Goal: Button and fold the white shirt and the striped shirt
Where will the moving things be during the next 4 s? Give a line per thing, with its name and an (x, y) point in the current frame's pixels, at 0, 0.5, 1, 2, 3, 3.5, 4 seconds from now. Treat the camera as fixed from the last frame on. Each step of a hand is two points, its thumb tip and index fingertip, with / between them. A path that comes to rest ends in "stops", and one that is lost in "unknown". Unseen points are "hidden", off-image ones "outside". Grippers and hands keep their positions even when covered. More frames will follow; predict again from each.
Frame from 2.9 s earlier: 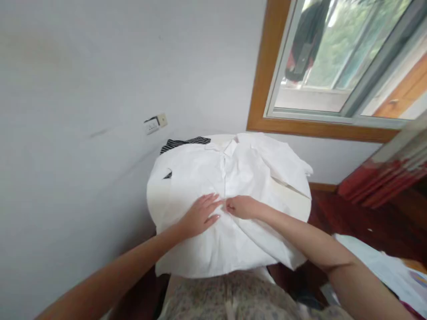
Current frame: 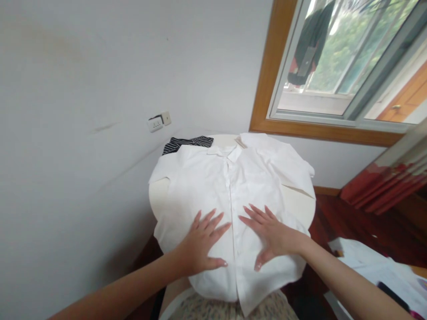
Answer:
white button-up shirt: (232, 209) (231, 211) (230, 212) (232, 218) (230, 213) (230, 213) (230, 209)
left hand: (222, 269)/(230, 226) (225, 238)/(227, 225) (221, 169)/(222, 163) (219, 167)/(220, 167) (224, 170)/(227, 169) (211, 154)/(212, 150) (213, 157)/(208, 157)
right hand: (260, 268)/(241, 218) (254, 243)/(241, 223) (232, 171)/(231, 166) (233, 167)/(230, 162) (231, 165)/(227, 161) (229, 166)/(225, 164) (229, 162)/(230, 170)

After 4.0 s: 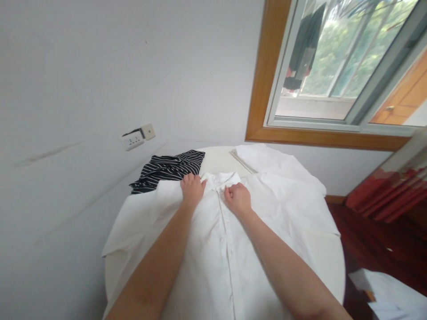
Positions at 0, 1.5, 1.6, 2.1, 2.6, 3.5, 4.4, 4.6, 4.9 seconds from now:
white button-up shirt: (228, 258) (233, 264) (233, 266) (232, 267) (232, 269) stops
left hand: (204, 181)/(198, 180) (204, 179)/(199, 176) (206, 180)/(203, 174) (215, 199)/(215, 191) (217, 201)/(215, 190) (212, 204)/(213, 200) (217, 190)/(217, 188) stops
right hand: (224, 189)/(226, 198) (239, 177)/(243, 176) (239, 176)/(242, 174) (227, 196)/(227, 187) (225, 198)/(226, 184) (221, 200)/(223, 194) (226, 188)/(225, 187) (222, 191)/(221, 191) (223, 191)/(220, 190)

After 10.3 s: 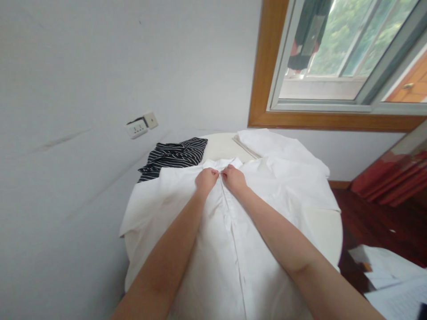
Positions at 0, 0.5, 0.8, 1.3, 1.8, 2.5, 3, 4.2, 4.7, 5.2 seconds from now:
left hand: (218, 173)/(217, 173) (217, 173)/(215, 170) (218, 173)/(218, 173) (218, 173)/(220, 174) (220, 172)/(219, 173) (219, 172)/(218, 173) (219, 173)/(218, 172) (215, 171)/(216, 165) (212, 172)/(216, 169) (206, 164)/(212, 162)
right hand: (224, 173)/(223, 176) (225, 173)/(223, 171) (226, 173)/(223, 174) (226, 174)/(224, 173) (225, 174)/(224, 173) (225, 170)/(222, 169) (222, 170)/(223, 172) (226, 162)/(224, 167) (225, 167)/(226, 167) (232, 159)/(233, 162)

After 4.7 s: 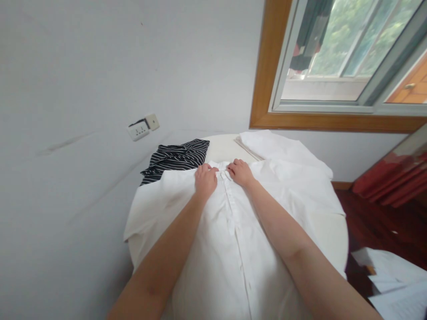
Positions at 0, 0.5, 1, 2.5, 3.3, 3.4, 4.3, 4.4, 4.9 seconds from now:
left hand: (215, 175)/(218, 171) (209, 166)/(215, 164) (216, 169)/(216, 169) (209, 164)/(205, 167) (211, 169)/(210, 163) (218, 178)/(219, 177) (223, 192)/(225, 191) stops
right hand: (228, 169)/(229, 169) (235, 162)/(236, 164) (236, 160)/(238, 164) (239, 160)/(243, 162) (234, 159)/(235, 155) (232, 171)/(231, 170) (227, 196)/(230, 197) (228, 192)/(230, 193) (229, 193)/(230, 194)

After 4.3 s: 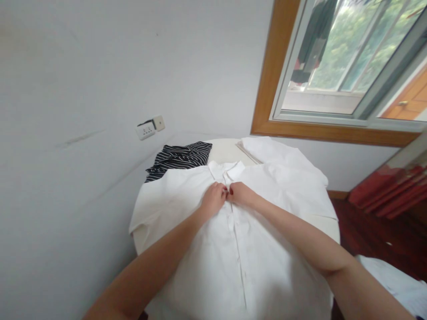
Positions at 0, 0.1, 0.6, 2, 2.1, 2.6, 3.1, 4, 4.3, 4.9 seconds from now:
right hand: (229, 196)/(231, 197) (229, 193)/(231, 193) (230, 193)/(231, 195) (230, 184)/(231, 189) (229, 186)/(230, 190) (229, 188)/(229, 191) (230, 192)/(229, 191) stops

